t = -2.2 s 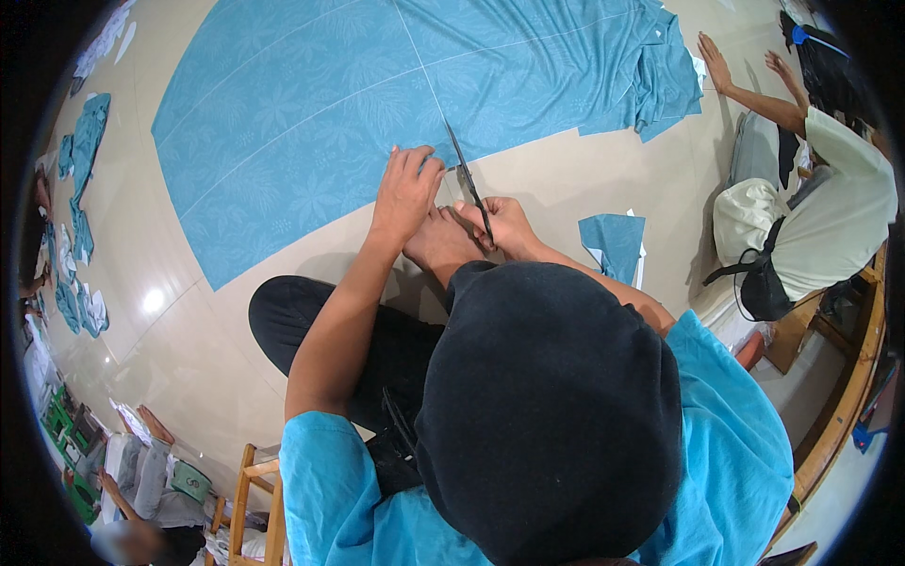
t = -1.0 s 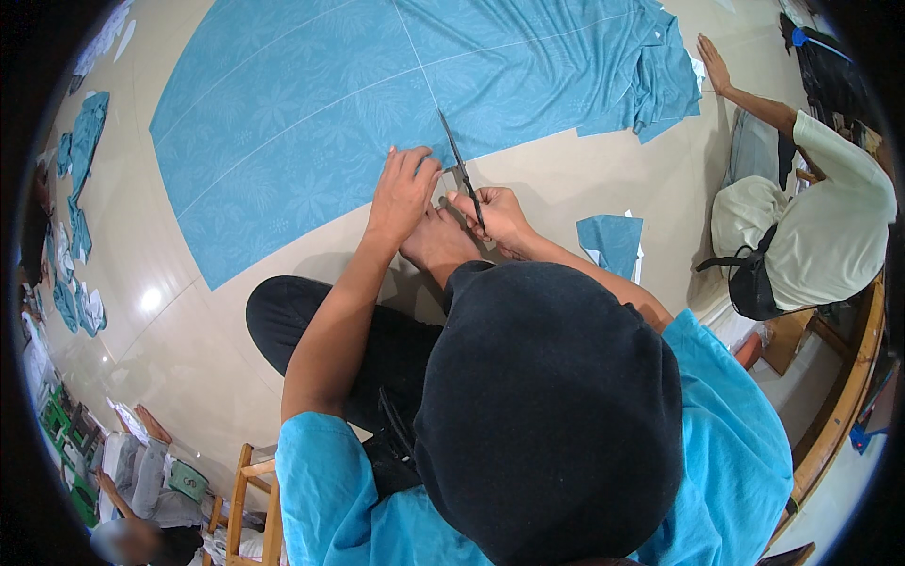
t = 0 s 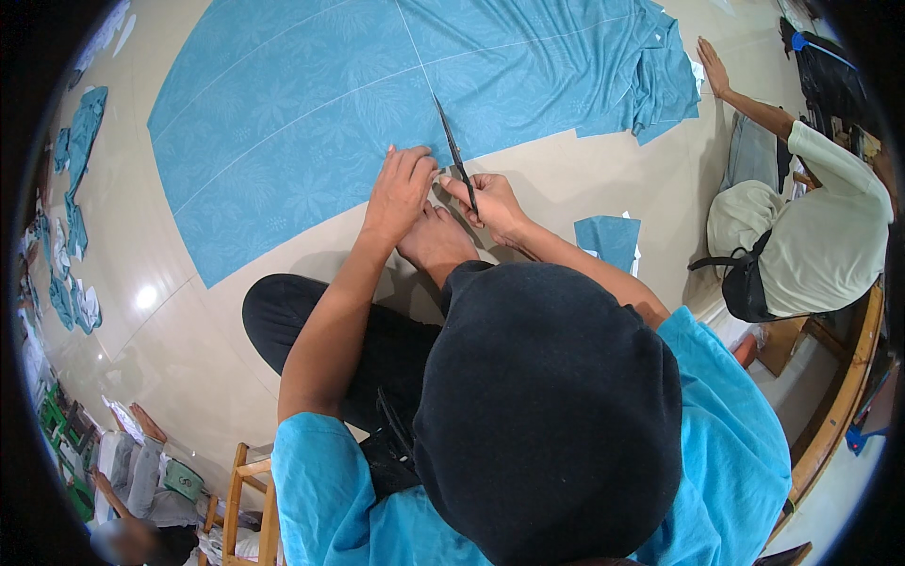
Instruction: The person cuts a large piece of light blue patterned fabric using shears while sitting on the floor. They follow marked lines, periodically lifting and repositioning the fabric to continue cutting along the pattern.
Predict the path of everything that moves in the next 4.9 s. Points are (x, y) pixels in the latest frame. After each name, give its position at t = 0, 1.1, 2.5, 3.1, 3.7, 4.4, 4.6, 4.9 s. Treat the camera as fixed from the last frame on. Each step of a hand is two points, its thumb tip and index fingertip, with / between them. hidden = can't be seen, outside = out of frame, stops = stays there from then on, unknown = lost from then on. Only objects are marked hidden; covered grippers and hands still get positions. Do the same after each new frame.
black tailor's shears: (457, 157) (452, 143) (448, 133) (447, 130) (447, 132) (443, 116) stops
right hand: (443, 179)/(461, 196) (440, 170)/(453, 184) (443, 162)/(454, 173) (443, 159)/(452, 170) (440, 158)/(451, 170) (430, 140)/(446, 155) stops

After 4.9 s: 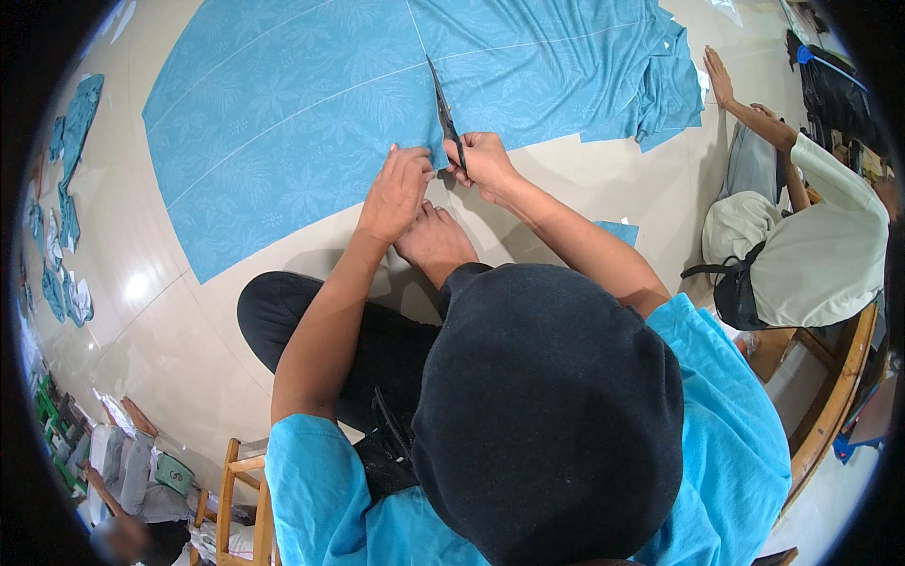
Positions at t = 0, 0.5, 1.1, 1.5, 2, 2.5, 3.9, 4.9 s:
black tailor's shears: (447, 115) (443, 102) (441, 94) (438, 88) (437, 87) (437, 83) (429, 61) (595, 139)
left hand: (425, 176)/(425, 163) (428, 177)/(425, 167) (427, 177)/(426, 167) (428, 177)/(425, 166) (427, 177)/(426, 167) (427, 177)/(426, 166) (428, 178)/(427, 167) (356, 221)/(335, 204)
right hand: (437, 144)/(450, 155) (427, 125)/(444, 140) (424, 118)/(443, 135) (420, 111)/(440, 125) (421, 112)/(440, 125) (419, 105)/(438, 121) (412, 85)/(433, 98) (581, 161)/(605, 164)

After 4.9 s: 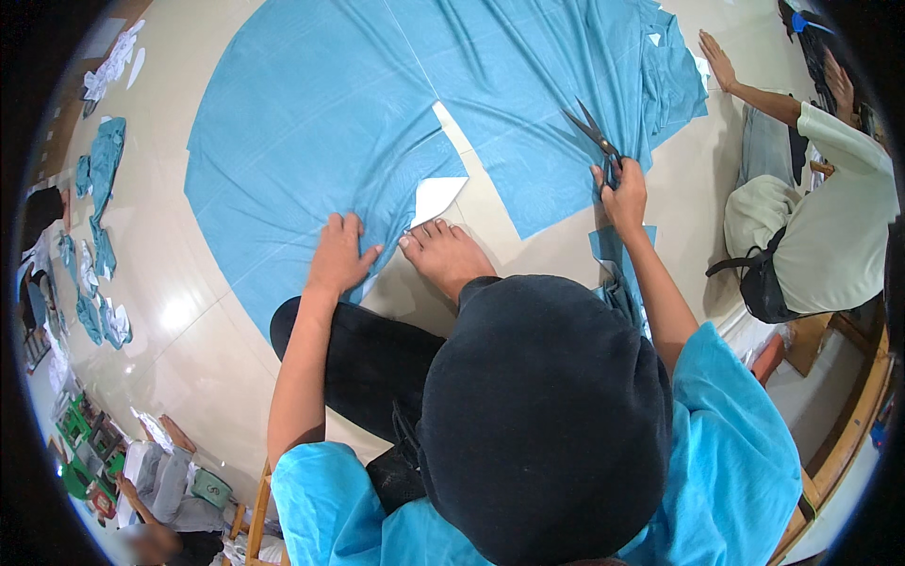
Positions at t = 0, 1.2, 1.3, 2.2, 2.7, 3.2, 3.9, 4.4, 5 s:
black tailor's shears: (602, 143) (574, 68) (574, 61) outside (513, 178) (482, 170) (480, 158) stops
large light blue patterned fabric: (413, 99) (419, 111) (418, 111) (420, 100) (420, 109) (423, 113) stops
left hand: (379, 244)/(359, 230) (403, 185)/(375, 155) (388, 174)/(355, 147) (300, 165)/(267, 150) (452, 173)/(441, 160) (445, 168)/(441, 160) (444, 175)/(445, 164) stops
right hand: (591, 167)/(616, 167) (574, 92)/(599, 85) (568, 79)/(593, 71) outside (507, 193)/(516, 216) (476, 188)/(490, 210) (474, 181)/(489, 202) stops

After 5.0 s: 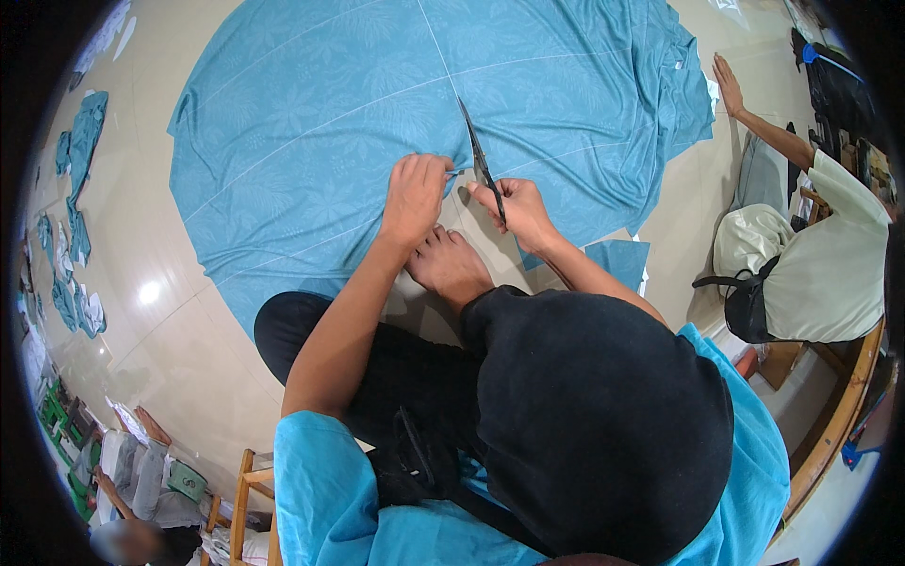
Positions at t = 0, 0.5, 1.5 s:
black tailor's shears: (479, 158) (479, 159) (473, 140)
right hand: (470, 186)/(488, 204) (469, 189)/(488, 206) (462, 168)/(481, 189)

